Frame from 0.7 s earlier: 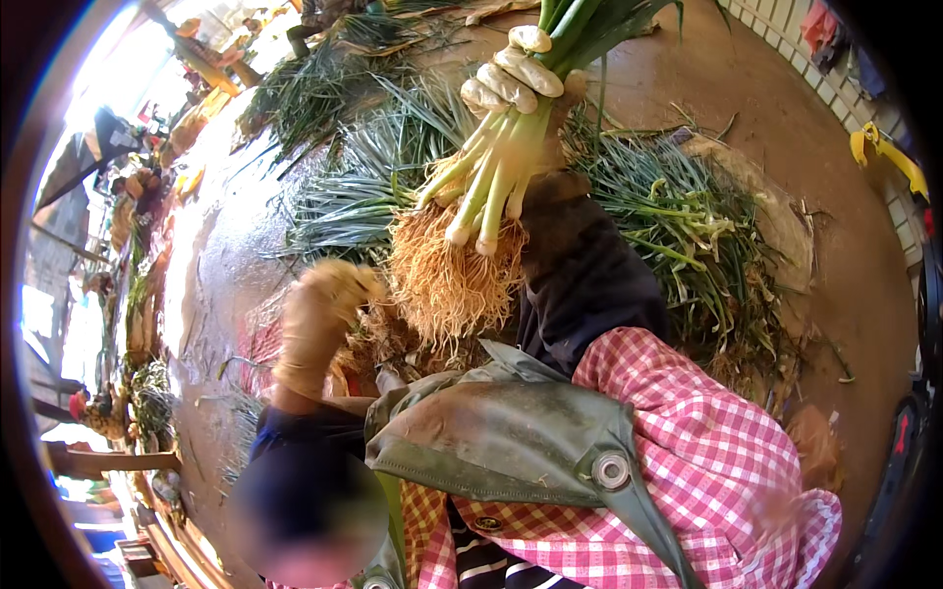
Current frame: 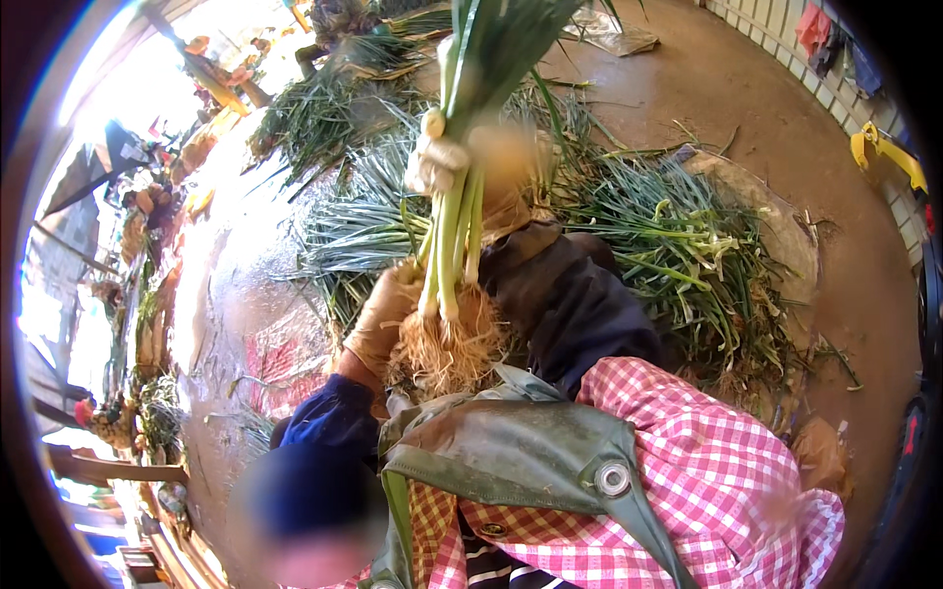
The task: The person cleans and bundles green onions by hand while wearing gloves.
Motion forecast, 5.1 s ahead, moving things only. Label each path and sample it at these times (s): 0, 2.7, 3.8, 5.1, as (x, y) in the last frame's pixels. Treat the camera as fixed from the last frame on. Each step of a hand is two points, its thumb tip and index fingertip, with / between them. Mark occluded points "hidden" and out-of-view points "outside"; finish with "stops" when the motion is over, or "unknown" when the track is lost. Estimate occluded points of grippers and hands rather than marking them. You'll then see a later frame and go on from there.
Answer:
bunch of cleaned green onions: (464, 162) (470, 185) (375, 199) (181, 537)
left hand: (438, 274)/(442, 278) (429, 305)/(432, 276) (337, 252)/(343, 230) (194, 542)/(180, 540)

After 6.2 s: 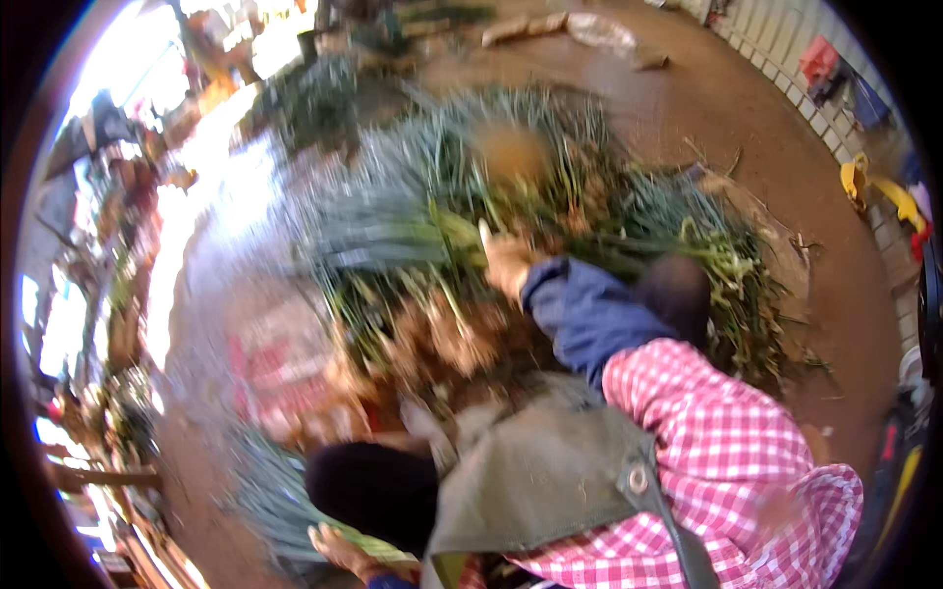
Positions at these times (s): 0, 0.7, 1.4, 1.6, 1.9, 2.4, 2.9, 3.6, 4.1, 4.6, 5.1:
bunch of green onions with roots: (427, 236) (473, 147) (413, 246) (447, 176) (465, 217) (457, 263) (441, 273) (424, 274) (423, 282) (422, 294) (412, 305)
left hand: (321, 539)/(311, 538) (268, 423)/(247, 387) (426, 345)/(434, 333) (431, 337)/(438, 325) (452, 322)/(460, 315) (485, 315)/(492, 312) (473, 317)/(484, 322) (452, 315)/(467, 314) (417, 326)/(446, 312) (427, 320)/(453, 309) (436, 326)/(452, 320)
right hand: (478, 279)/(476, 233) (502, 197)/(502, 202) (455, 272)/(461, 260) (466, 214)/(464, 215) (487, 274)/(493, 250) (487, 294)/(485, 303) (481, 252)/(486, 261) (443, 282)/(450, 281) (469, 301)/(460, 309) (455, 349)/(453, 346) (456, 339)/(460, 338)

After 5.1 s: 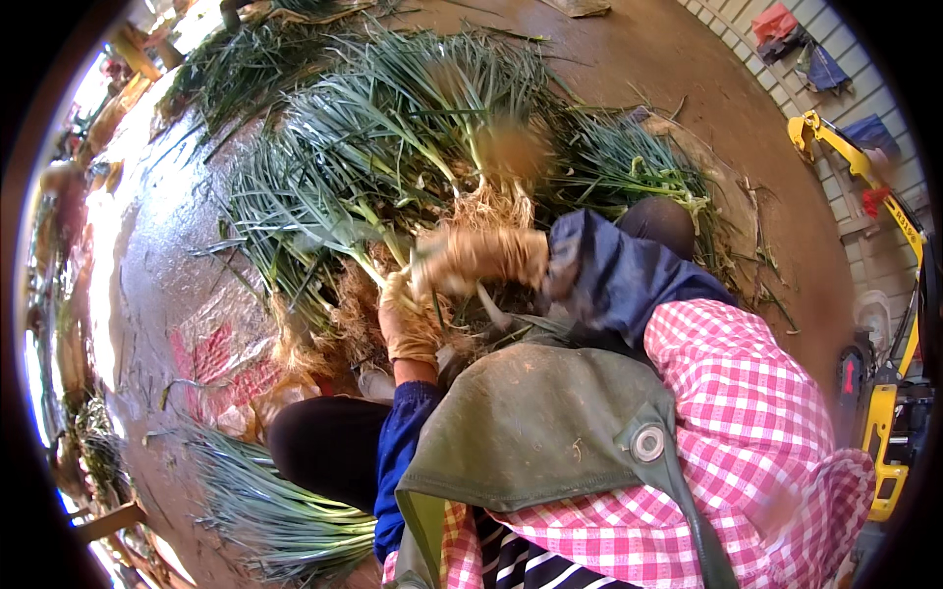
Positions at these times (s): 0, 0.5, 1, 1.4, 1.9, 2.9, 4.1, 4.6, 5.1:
bunch of green onions with roots: (368, 250) (371, 237) (381, 241) (379, 244) (378, 247) (359, 270) (353, 259) (358, 255) (378, 251)
left hand: (394, 272)/(411, 265) (405, 265)/(414, 256) (416, 265)/(428, 257) (409, 271)/(421, 267) (424, 269)/(423, 268) (399, 275)/(414, 265) (421, 273)/(428, 268) stops
right hand: (422, 282)/(426, 281) (421, 203)/(429, 201) (380, 212)/(386, 209) (409, 253)/(413, 246) (400, 218)/(409, 210) (477, 271)/(498, 285) (385, 247)/(391, 253) (404, 227)/(402, 238) (409, 194)/(405, 201)

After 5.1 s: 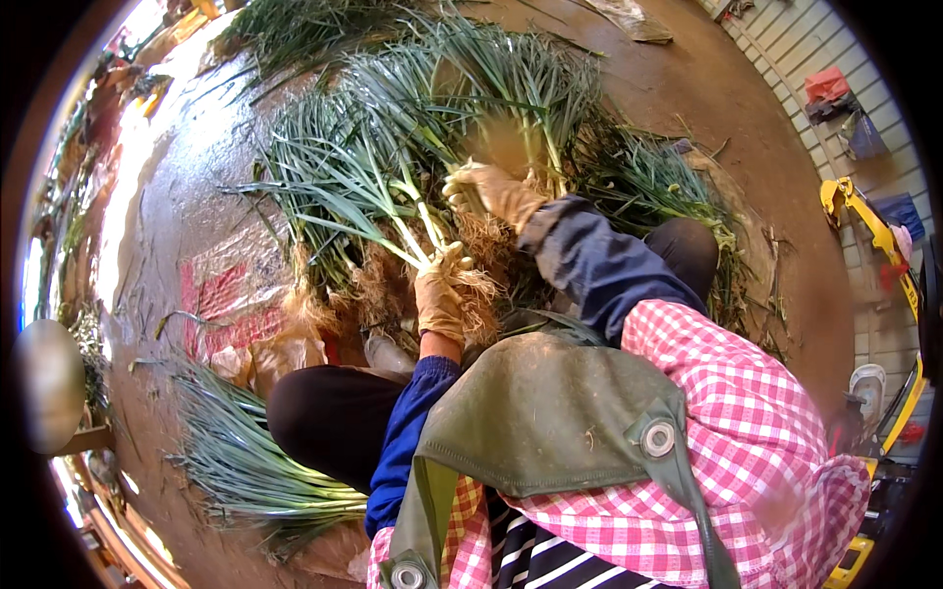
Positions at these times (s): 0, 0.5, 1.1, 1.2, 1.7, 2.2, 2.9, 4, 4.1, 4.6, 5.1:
bunch of green onions with roots: (405, 224) (410, 225) (393, 228) (378, 222) (338, 243) (384, 211) (387, 227) (421, 215) (408, 221) (415, 218) (407, 224)
loose green onion leaves: hidden hidden hidden hidden (570, 77) (653, 181) hidden hidden hidden hidden hidden
left hand: (440, 252)/(446, 249) (438, 258)/(444, 258) (432, 260)/(442, 248) (420, 256)/(436, 246) (405, 249)/(421, 241) (417, 238)/(433, 227) (437, 247)/(450, 240) (449, 252)/(461, 254) (438, 256)/(452, 257) (437, 244)/(457, 239) (426, 247)/(446, 241)
right hand: (445, 174)/(439, 180) (407, 174)/(409, 176) (437, 225)/(434, 229) (421, 236)/(422, 237) (641, 110)/(634, 109) (659, 180)/(663, 182) (492, 189)/(504, 183) (496, 196)/(503, 203) (502, 185)/(513, 184) (459, 189)/(438, 208) (480, 205)/(473, 216)

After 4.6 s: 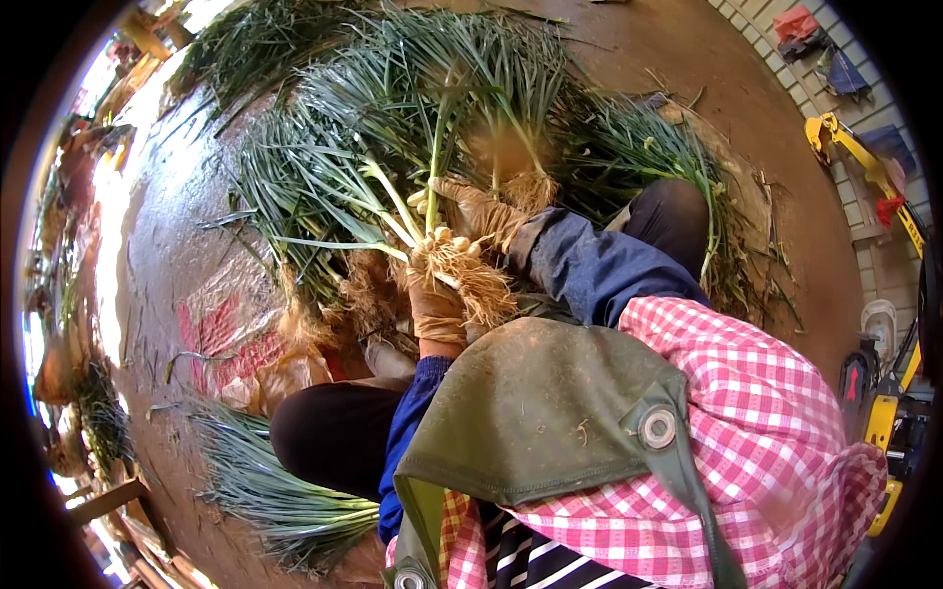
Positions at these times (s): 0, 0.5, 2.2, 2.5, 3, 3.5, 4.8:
bunch of green onions with roots: (392, 218) (385, 225) (414, 221) (412, 214) (409, 213) (364, 219) (383, 218)
left hand: (418, 241)/(438, 232) (408, 245)/(428, 235) (464, 256)/(460, 241) (467, 256)/(461, 240) (462, 246)/(465, 238) (427, 241)/(434, 232) (437, 245)/(441, 248)
right hand: (432, 180)/(414, 202) (454, 194)/(449, 207) (675, 146)/(676, 135) (474, 231)/(467, 211) (512, 244)/(521, 241) (453, 170)/(453, 177) (415, 254)/(414, 262)

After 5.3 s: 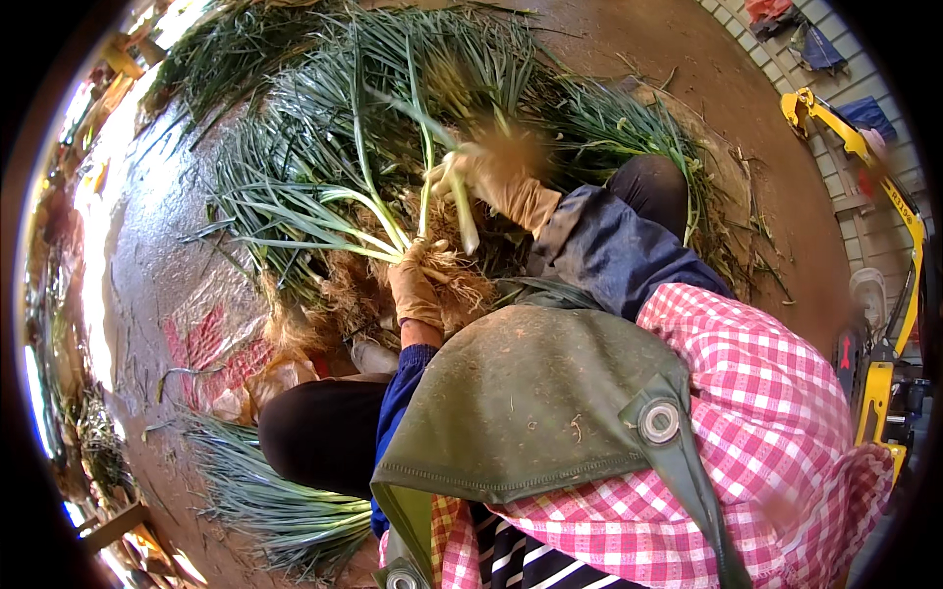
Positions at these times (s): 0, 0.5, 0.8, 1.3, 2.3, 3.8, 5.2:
bunch of green onions with roots: (374, 218) (376, 211) (382, 211) (386, 209) (358, 201) (379, 208) (362, 226)
left hand: (423, 238)/(430, 234) (416, 225)/(426, 216) (422, 239)/(429, 231) (429, 235)/(441, 229) (414, 223)/(418, 210) (424, 239)/(433, 234) (434, 235)/(446, 234)
right hand: (450, 170)/(442, 174) (406, 194)/(402, 209) (410, 215)/(414, 210) (450, 235)/(454, 250) (486, 106)/(480, 110) (419, 205)/(429, 204) (425, 212)/(421, 214)

